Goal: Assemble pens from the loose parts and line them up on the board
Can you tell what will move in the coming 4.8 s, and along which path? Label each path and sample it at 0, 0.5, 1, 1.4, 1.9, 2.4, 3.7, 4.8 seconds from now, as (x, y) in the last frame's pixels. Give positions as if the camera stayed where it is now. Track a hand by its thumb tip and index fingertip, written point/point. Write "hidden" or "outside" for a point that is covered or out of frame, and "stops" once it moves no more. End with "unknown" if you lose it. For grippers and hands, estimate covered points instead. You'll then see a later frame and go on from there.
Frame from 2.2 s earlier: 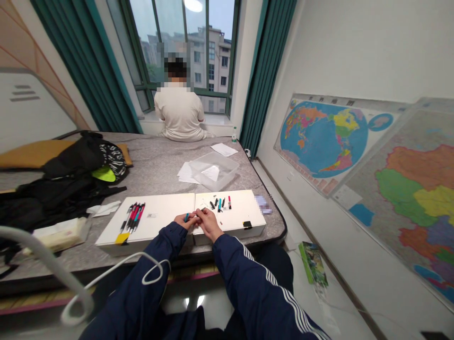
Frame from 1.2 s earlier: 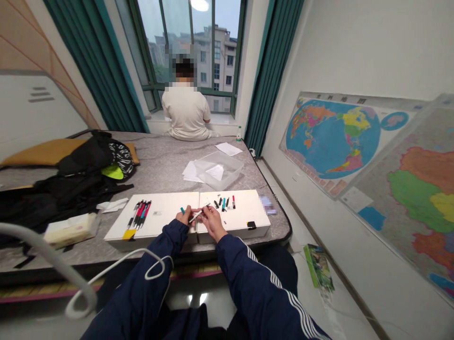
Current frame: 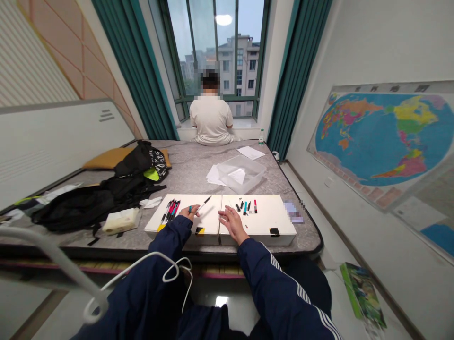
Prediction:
teal-grip pen barrel: (191, 210) (165, 200) (159, 201) (176, 200) (198, 207) (209, 211) stops
black and clear pen: (202, 205) (179, 197) (177, 208) (180, 204) (182, 211) stops
left hand: (200, 208)/(201, 211) (179, 200)/(176, 200) (174, 201)/(168, 200) (181, 200)/(178, 200) (206, 206)/(205, 204) (218, 210)/(215, 208) (220, 213)/(217, 213) (219, 212)/(218, 214)
right hand: (227, 210)/(226, 208) (227, 211)/(224, 210) (226, 211)/(224, 210) (226, 211)/(224, 210) (226, 211)/(223, 211) (230, 207)/(230, 208) (247, 209)/(247, 208) unknown

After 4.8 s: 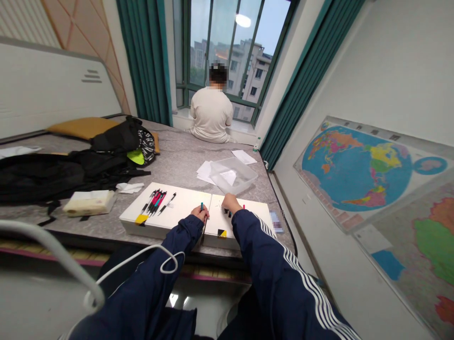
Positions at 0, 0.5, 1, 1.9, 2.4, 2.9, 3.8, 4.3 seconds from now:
thin pen refill: hidden hidden hidden (220, 206) (223, 206) (221, 208) (246, 215) hidden

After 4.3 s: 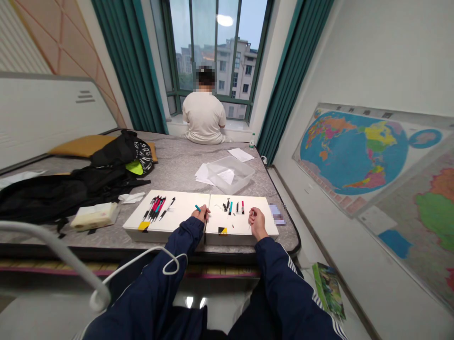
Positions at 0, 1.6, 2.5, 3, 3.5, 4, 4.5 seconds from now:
teal-grip pen barrel: (199, 209) (206, 208) (204, 207) (203, 204) (207, 209) stops
right hand: (254, 208)/(253, 210) (215, 199)/(217, 202) unknown

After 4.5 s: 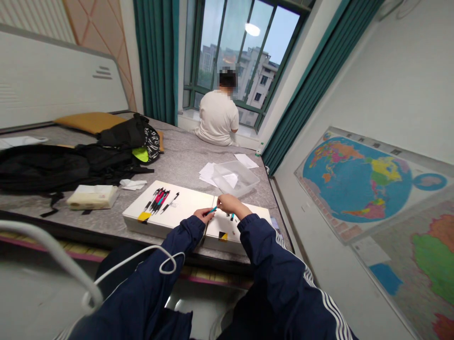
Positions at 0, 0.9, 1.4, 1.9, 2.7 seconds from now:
right hand: (219, 206)/(219, 206) (227, 187)/(228, 193) (225, 189)/(227, 195) (220, 197)/(220, 201) (220, 201)/(218, 200)

